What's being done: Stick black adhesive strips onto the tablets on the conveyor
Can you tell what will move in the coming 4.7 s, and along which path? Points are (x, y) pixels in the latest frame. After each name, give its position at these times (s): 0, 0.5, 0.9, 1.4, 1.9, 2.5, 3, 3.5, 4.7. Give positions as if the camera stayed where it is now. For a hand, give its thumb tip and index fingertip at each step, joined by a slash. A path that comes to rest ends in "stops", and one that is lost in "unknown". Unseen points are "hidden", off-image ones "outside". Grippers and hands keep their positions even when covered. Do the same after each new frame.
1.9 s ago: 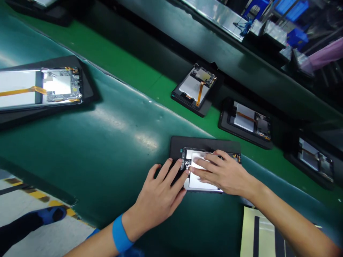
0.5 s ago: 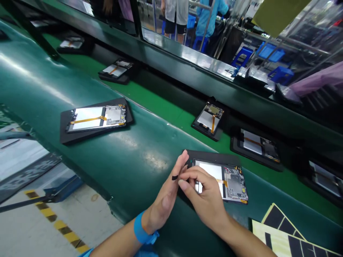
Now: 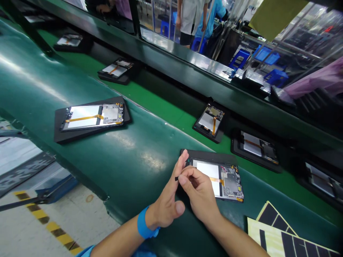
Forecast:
open tablet on black foam pad: (215, 180) (215, 180) (215, 180) (215, 180) (214, 178) (212, 175) (220, 179) (222, 147) (230, 143)
open tablet on black foam pad: (211, 120) (211, 120) (211, 120) (211, 120) (211, 120) (232, 128) (231, 125) (274, 138) (194, 188)
short black adhesive strip: (177, 178) (198, 174) (195, 173) (195, 170) (194, 175) hidden hidden hidden hidden
left hand: (183, 212)/(181, 158) (197, 199)/(184, 157) (185, 193)/(191, 180) (190, 196)/(198, 178) (192, 185)/(196, 169) (189, 186)/(204, 180) (191, 184)/(204, 178) (194, 150)/(204, 145) (165, 167)/(170, 165)
right hand: (180, 175)/(179, 183) (201, 171)/(201, 178) (199, 176)/(199, 179) (198, 173)/(199, 176) (225, 160)/(225, 160) (232, 142)/(233, 142) (234, 130)/(230, 130) (269, 155)/(261, 151) unknown

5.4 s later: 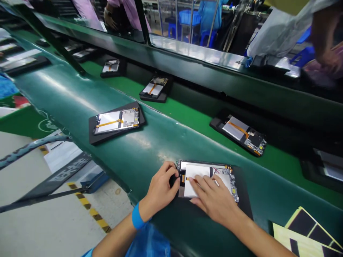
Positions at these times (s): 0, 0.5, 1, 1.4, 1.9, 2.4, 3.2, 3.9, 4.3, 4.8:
left hand: (176, 178)/(177, 179) (176, 178)/(179, 181) (176, 189)/(183, 180) (176, 190)/(182, 181) (176, 190)/(182, 181) (175, 191)/(182, 181) (175, 191)/(181, 181) (174, 190)/(184, 180) (179, 196)/(184, 177) (238, 238)/(241, 215)
right hand: (189, 200)/(188, 182) (186, 198)/(186, 179) (186, 198)/(186, 179) (189, 197)/(186, 181) (194, 189)/(185, 180) (198, 188)/(186, 180) (201, 183)/(185, 179) (194, 187)/(185, 179) (257, 194)/(251, 178) (312, 249)/(302, 243)

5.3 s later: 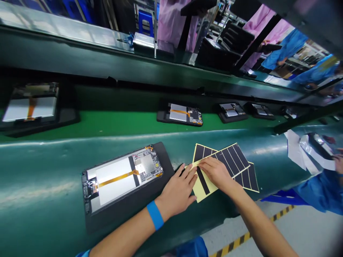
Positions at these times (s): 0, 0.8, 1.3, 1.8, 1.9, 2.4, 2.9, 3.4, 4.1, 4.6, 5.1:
long black adhesive strip: hidden (206, 177) (262, 223) (181, 201) (174, 203) (156, 198) (110, 188) (92, 185) (1, 213) hidden hidden
left hand: (199, 198)/(197, 175) (198, 198)/(198, 177) (196, 195)/(198, 175) (169, 210)/(204, 192) (164, 207)/(198, 202) (160, 199)/(175, 202) (97, 185)/(128, 162) (92, 194)/(103, 158) (38, 200)/(28, 176) (78, 217)/(87, 197) (92, 211)/(96, 192)
right hand: (201, 166)/(197, 168) (213, 173)/(211, 176) (266, 212)/(263, 217) (192, 196)/(188, 203) (182, 191)/(178, 197) (163, 188)/(160, 195) (169, 191)/(168, 190) (125, 187)/(129, 184) (115, 177)/(120, 182) (90, 192)/(101, 190) (94, 187)/(100, 180)

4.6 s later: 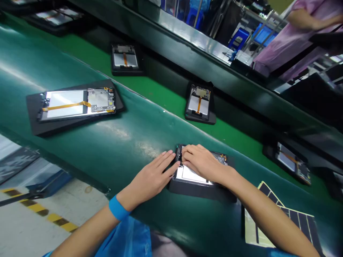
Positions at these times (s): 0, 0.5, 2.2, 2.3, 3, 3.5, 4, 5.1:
open tablet on black foam pad: (199, 101) (199, 101) (220, 109) (223, 111) (237, 168) (210, 174) (204, 170) (202, 169)
long black adhesive strip: hidden hidden (186, 108) (187, 109) (174, 131) (164, 147) (177, 162) (175, 164)
left hand: (170, 172)/(179, 163) (174, 174)/(182, 163) (199, 109)/(192, 110) (203, 110)/(193, 112) unknown
right hand: (182, 162)/(185, 164) (185, 160)/(186, 156) (216, 115)/(215, 119) (215, 117)/(215, 121) (235, 199)/(224, 180) (209, 202)/(204, 190) (184, 175)/(185, 161) (184, 179)/(184, 164)

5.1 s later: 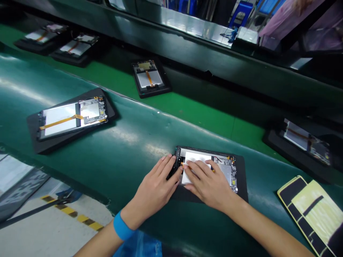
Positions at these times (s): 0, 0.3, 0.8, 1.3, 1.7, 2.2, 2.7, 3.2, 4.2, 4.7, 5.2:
open tablet on black foam pad: (148, 76) (148, 76) (148, 76) (148, 76) (148, 76) (148, 76) (148, 76) (148, 76) (148, 76) (184, 81) (205, 97)
long black adhesive strip: (174, 168) (172, 169) (171, 169) (172, 170) (170, 169) (171, 190) (160, 170) (171, 171) hidden hidden hidden
left hand: (175, 178)/(183, 167) (175, 179)/(181, 167) (175, 180)/(180, 167) (175, 180)/(182, 167) (172, 180)/(183, 167) (174, 195)/(191, 190) (166, 180)/(173, 167) (176, 180)/(182, 165) (169, 175)/(172, 159) (149, 180)/(155, 163) unknown
right hand: (185, 185)/(184, 168) (186, 183)/(184, 167) (186, 184)/(184, 168) (188, 181)/(183, 168) (190, 180)/(184, 169) (175, 189)/(171, 193) (188, 164)/(188, 168) (184, 164)/(184, 166) (224, 130)/(225, 122) (204, 85)/(202, 90) (213, 105)/(212, 113)

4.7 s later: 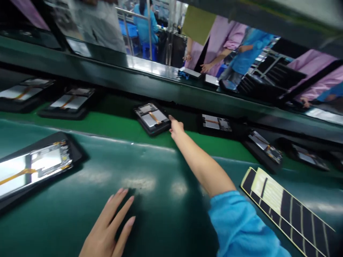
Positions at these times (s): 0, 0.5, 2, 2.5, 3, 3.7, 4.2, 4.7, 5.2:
open tablet on black foam pad: (152, 117) (168, 128) (173, 193) (176, 190) stops
long black adhesive strip: hidden hidden (139, 200) (141, 195) (142, 201) (142, 203) (139, 202) (141, 200) (126, 214)
right hand: (171, 114)/(170, 118) (179, 129)/(181, 135) (162, 204)/(158, 194) (158, 207)/(155, 194) (159, 207)/(154, 194) (158, 207)/(154, 195) (156, 210)/(152, 196) (156, 208)/(152, 195) (138, 212)/(133, 211)

